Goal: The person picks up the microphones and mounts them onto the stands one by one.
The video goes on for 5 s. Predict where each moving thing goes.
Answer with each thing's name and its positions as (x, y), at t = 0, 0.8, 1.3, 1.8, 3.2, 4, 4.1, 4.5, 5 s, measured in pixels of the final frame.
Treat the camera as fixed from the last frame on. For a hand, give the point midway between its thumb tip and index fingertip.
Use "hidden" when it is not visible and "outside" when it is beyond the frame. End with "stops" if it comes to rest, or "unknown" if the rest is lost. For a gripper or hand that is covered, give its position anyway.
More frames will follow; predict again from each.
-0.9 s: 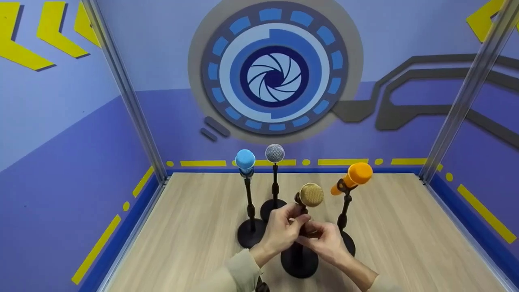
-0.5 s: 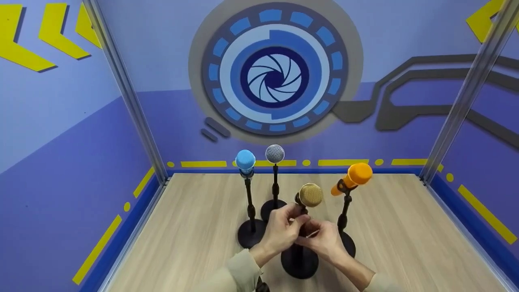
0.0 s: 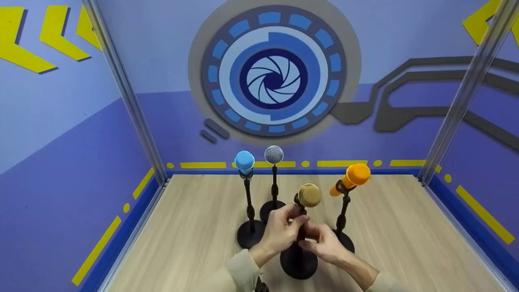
left hand: (310, 219) (309, 219) (308, 219) (308, 220) (300, 256) (299, 267) (299, 267) (299, 260) unknown
right hand: (298, 239) (298, 237) (297, 237) (297, 236) (304, 258) (306, 268) (306, 268) (306, 261) unknown

